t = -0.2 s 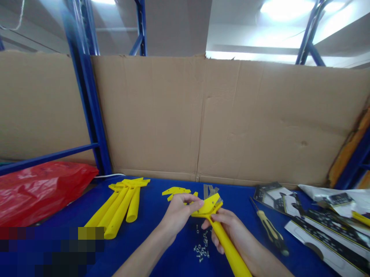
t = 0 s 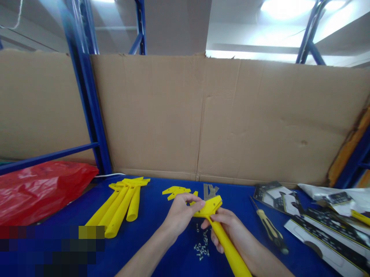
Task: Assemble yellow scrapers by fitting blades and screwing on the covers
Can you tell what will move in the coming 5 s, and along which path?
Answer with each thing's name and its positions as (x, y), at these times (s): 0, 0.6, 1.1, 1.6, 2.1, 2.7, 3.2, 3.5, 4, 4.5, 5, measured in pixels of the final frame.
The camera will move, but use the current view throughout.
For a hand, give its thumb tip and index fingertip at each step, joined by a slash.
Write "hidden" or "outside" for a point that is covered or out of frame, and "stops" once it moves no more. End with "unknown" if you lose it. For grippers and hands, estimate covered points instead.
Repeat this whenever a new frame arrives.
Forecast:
left hand: (204, 201)/(203, 202) (203, 203)/(201, 198) (200, 197)/(199, 196) (179, 218)/(180, 219) (199, 205)/(199, 208) (201, 209)/(205, 213) (203, 211)/(204, 210) (201, 210)/(206, 204) (204, 209)/(205, 209) (204, 207)/(206, 208) (204, 206)/(206, 208)
right hand: (209, 213)/(205, 210) (209, 214)/(204, 211) (207, 208)/(205, 219) (212, 208)/(207, 212) (212, 208)/(207, 212) (213, 206)/(209, 215) stops

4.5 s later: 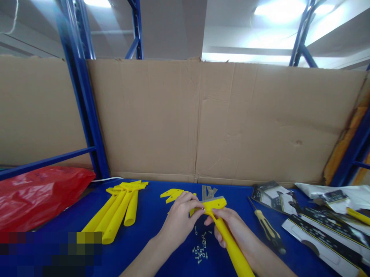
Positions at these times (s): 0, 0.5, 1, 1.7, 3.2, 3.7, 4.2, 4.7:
yellow scraper handle with blade: (224, 231) (225, 231) (226, 231) (227, 231) (203, 187) (201, 187) stops
left hand: (202, 209)/(204, 211) (202, 208)/(204, 211) (202, 211)/(204, 210) (202, 213)/(207, 209) (207, 212)/(202, 210) (212, 216)/(206, 213) (214, 217)/(205, 214) (216, 224)/(207, 216)
right hand: (211, 206)/(207, 219) (211, 205)/(207, 216) (212, 206)/(208, 218) (212, 205)/(207, 221) (206, 212)/(207, 216) stops

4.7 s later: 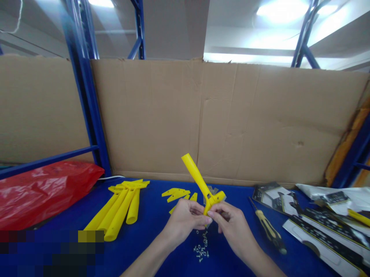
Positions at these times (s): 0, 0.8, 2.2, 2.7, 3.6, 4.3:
yellow scraper handle with blade: (202, 185) (202, 187) (200, 188) (200, 187) (187, 184) (191, 185)
black and yellow screwdriver: (266, 225) (266, 225) (266, 225) (266, 225) (262, 222) (240, 206)
left hand: (218, 223)/(209, 215) (212, 220)/(207, 218) (215, 221)/(209, 219) (208, 214)/(204, 211) (196, 206)/(195, 206) (196, 210)/(197, 208)
right hand: (208, 210)/(209, 218) (208, 212)/(211, 218) (207, 210)/(217, 219) (219, 197)/(223, 213) (262, 224)/(255, 211) (241, 207)/(243, 204)

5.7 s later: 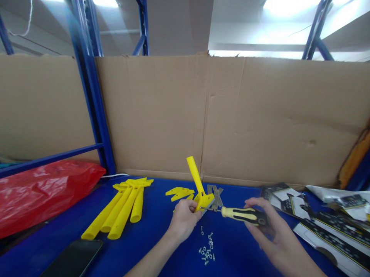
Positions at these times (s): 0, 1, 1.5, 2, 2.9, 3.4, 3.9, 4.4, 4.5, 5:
right hand: (247, 216)/(244, 205) (250, 219)/(247, 196) (249, 219)/(247, 195) (248, 219)/(248, 194) (248, 215)/(244, 196) (248, 216)/(247, 196) (249, 217)/(248, 194) (249, 215)/(246, 196) stops

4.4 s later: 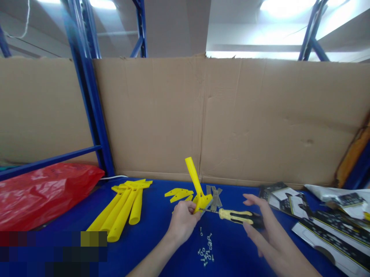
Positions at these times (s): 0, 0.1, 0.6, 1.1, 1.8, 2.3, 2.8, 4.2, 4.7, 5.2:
right hand: (248, 214)/(244, 196) (247, 220)/(243, 198) (247, 221)/(243, 197) (247, 223)/(242, 198) (244, 218)/(240, 198) (245, 218)/(242, 202) (243, 220)/(238, 204) (244, 218)/(241, 206) (244, 217)/(240, 204) (243, 221)/(239, 206)

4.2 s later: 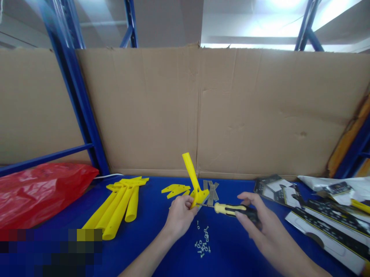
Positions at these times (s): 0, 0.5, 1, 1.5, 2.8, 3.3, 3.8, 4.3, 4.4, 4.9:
right hand: (239, 210)/(236, 199) (239, 209)/(235, 197) (239, 213)/(234, 199) (239, 215)/(232, 205) (235, 215)/(233, 213) (237, 206)/(234, 211) (237, 212)/(236, 203) (237, 214)/(234, 203) (238, 216)/(235, 202) (236, 214)/(233, 215)

